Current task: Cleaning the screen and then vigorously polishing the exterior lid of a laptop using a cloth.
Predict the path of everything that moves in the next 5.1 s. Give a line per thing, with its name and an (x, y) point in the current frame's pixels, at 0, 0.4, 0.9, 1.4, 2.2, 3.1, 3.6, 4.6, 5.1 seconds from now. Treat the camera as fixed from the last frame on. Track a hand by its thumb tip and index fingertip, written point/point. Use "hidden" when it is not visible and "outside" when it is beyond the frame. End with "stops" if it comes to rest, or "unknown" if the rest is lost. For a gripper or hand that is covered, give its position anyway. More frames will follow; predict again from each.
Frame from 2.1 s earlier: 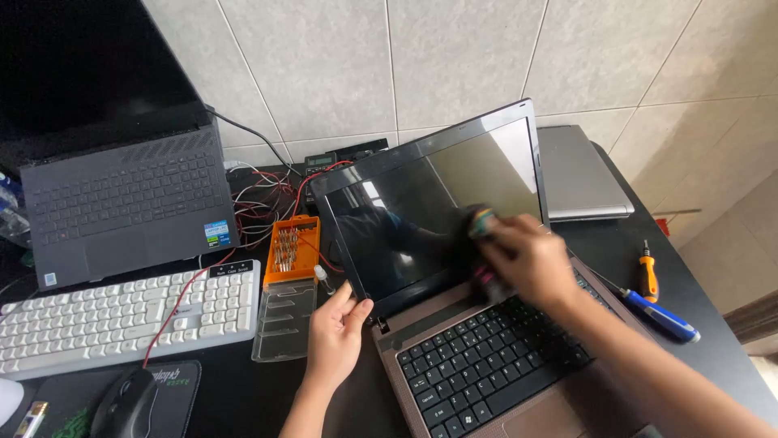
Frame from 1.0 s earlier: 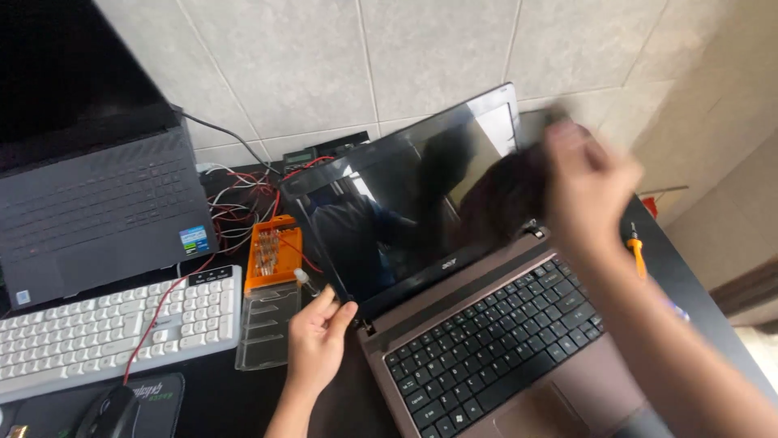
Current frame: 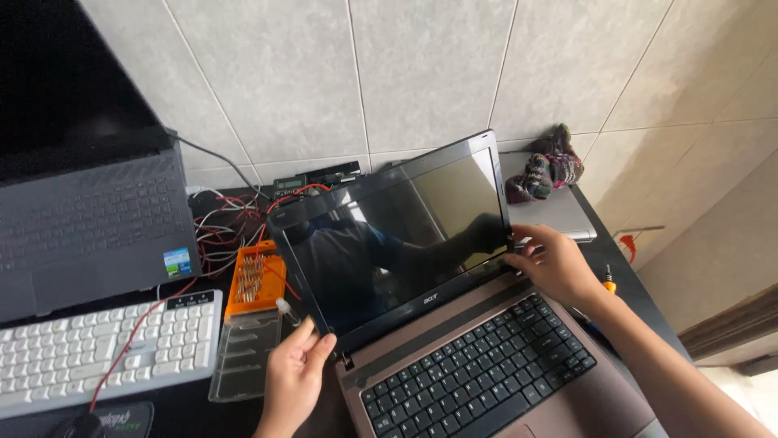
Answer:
brown Acer laptop: (438, 310) (434, 323) (439, 329) (439, 331) (440, 334) (441, 328) (445, 330) (488, 386) (486, 395)
left hand: (332, 337)/(329, 356) (327, 336)/(325, 312) (330, 336)/(333, 327) (332, 339)/(331, 324) (334, 337)/(327, 354) (340, 346)/(330, 348) (332, 346)/(311, 364) (324, 364)/(330, 348) (330, 368)/(335, 357)
right hand: (508, 259)/(501, 228) (515, 275)/(514, 267) (525, 291)/(528, 288) (525, 294)/(533, 289) (529, 304)/(530, 297) (536, 316)/(545, 312) (540, 318)/(545, 316) (568, 343)/(543, 314) (576, 340)/(546, 317)

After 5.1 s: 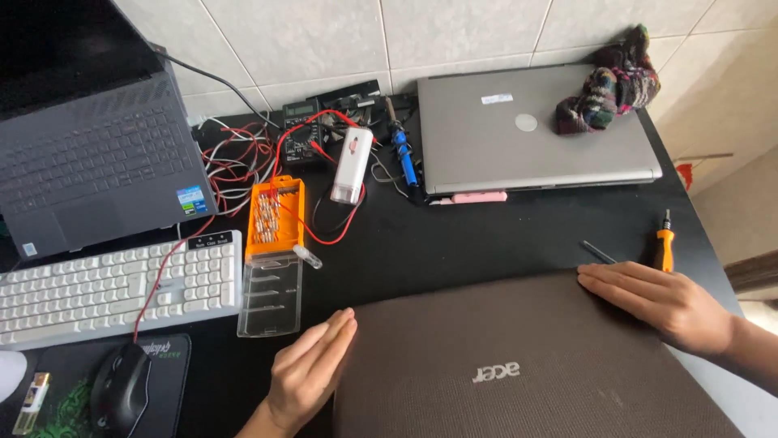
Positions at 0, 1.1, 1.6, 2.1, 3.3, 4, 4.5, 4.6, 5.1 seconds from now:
brown Acer laptop: (511, 365) (491, 366) (494, 374) (495, 374) (483, 360) (479, 353) stops
left hand: (347, 330)/(351, 321) (339, 327)/(344, 323) (341, 334)/(346, 327) (334, 339)/(351, 328) (327, 322)/(350, 301) (335, 314)/(351, 296) (357, 320)/(349, 289) (356, 315)/(338, 282) (349, 277)/(348, 272)
right hand: (619, 307)/(587, 280) (351, 334)/(358, 322) (352, 335)/(359, 321) (354, 333)/(359, 321) (353, 303)/(356, 283) (349, 288)/(351, 267) (350, 285)/(355, 269) (353, 282)/(359, 268) (352, 270)/(368, 266)

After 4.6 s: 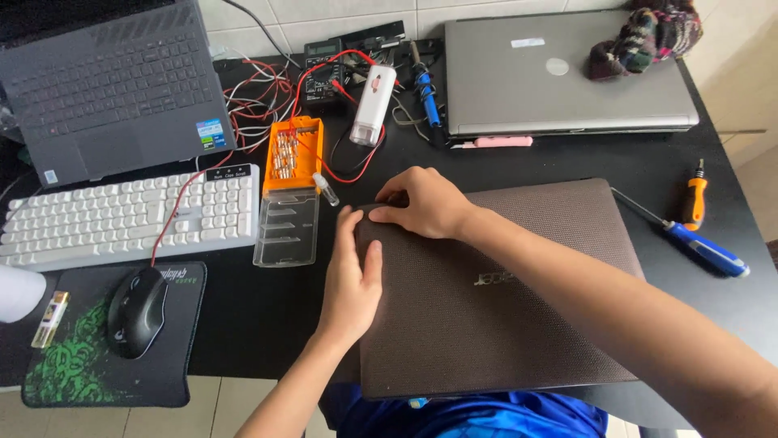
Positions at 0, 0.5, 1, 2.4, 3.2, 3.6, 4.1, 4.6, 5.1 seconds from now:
brown Acer laptop: (501, 286) (504, 286) (500, 289) (528, 225) (526, 223) (514, 227) (512, 227) (508, 233) (537, 254)
left hand: (375, 243)/(358, 211) (370, 201)/(368, 206) (378, 193)/(396, 211) (344, 286)/(328, 268) (404, 249)/(402, 242) (412, 244)/(399, 240) (414, 235)/(287, 202) (413, 252)/(413, 210) (434, 299)/(438, 271)
right hand: (373, 211)/(379, 201) (374, 196)/(389, 198) (443, 329)/(421, 217) (530, 239)/(542, 189) (528, 236)/(544, 185) (524, 244)/(541, 194) (528, 247)/(540, 191) (535, 254)/(536, 204) (639, 312)/(587, 257)

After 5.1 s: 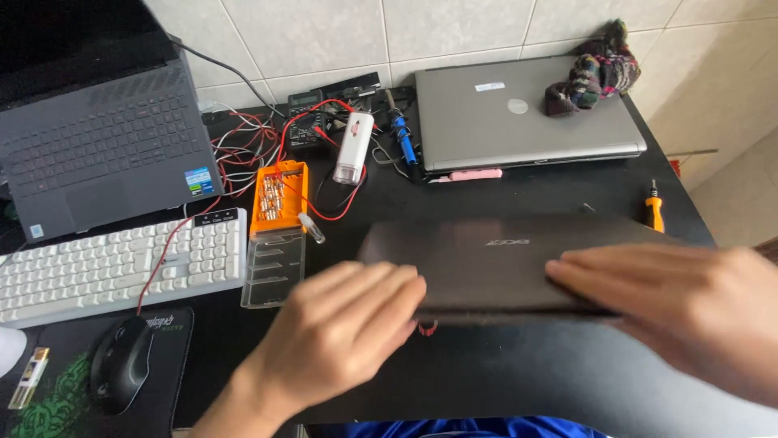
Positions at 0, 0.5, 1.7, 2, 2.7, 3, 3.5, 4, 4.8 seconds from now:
brown Acer laptop: (511, 268) (513, 279) (500, 254) stops
small clear spray bottle: (311, 227) (311, 227) (311, 227) (311, 227) (311, 227) (310, 223) (401, 285) (389, 282) (433, 246)
left hand: (416, 313)/(418, 286) (435, 349)/(429, 344) (435, 309)/(453, 291) (427, 339)/(454, 301) (298, 236)/(279, 231) (315, 221)/(303, 218) (396, 280)/(429, 253) (404, 273)/(414, 254) (449, 236)/(455, 224)
right hand: (608, 315)/(554, 267) (569, 364)/(540, 324) (541, 347)/(527, 314) (547, 352)/(532, 318) (541, 337)/(536, 334) (551, 322)/(545, 322) (549, 316)/(545, 321) (594, 305)/(582, 309) (732, 307)/(707, 319)

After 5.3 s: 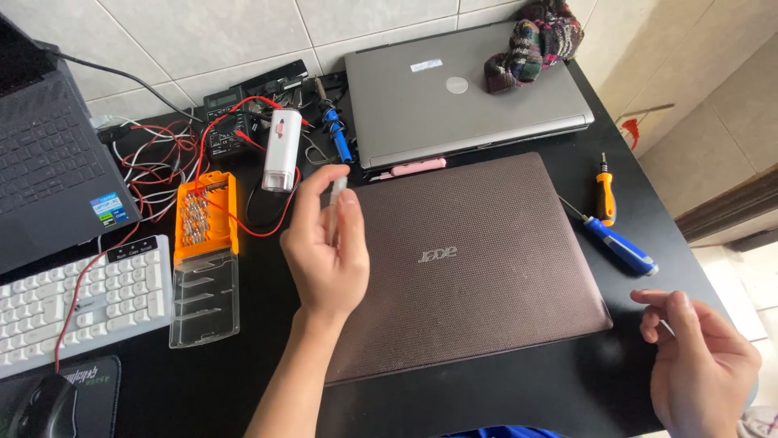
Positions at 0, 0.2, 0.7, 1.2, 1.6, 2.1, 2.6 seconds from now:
small clear spray bottle: (336, 207) (329, 200) (269, 198) (200, 243) (168, 304) (138, 374) (130, 372)
left hand: (348, 196)/(352, 178) (340, 184)/(346, 176) (273, 181)/(274, 168) (204, 230)/(197, 211) (166, 296)/(167, 284) (140, 367)/(132, 348) (133, 363)/(124, 344)
right hand: (676, 292)/(650, 302) (673, 292)/(648, 304) (671, 295)/(646, 310) (669, 293)/(644, 306) (669, 291)/(644, 304) (666, 291)/(641, 305) (658, 294)/(635, 305)

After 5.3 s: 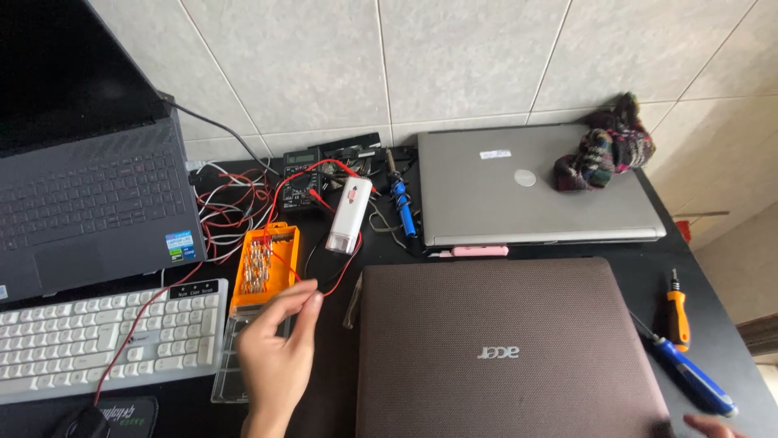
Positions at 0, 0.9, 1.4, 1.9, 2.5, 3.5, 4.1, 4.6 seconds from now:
dark multicolored knitted cloth: (607, 148) (632, 177) (501, 415) outside outside (659, 434) (441, 390) (627, 380)
left hand: (314, 300)/(318, 294) (267, 400)/(305, 372) (496, 395)/(475, 358) outside/(540, 432) outside (390, 420)/(401, 391) (378, 417)/(359, 366) (391, 421)/(353, 371)

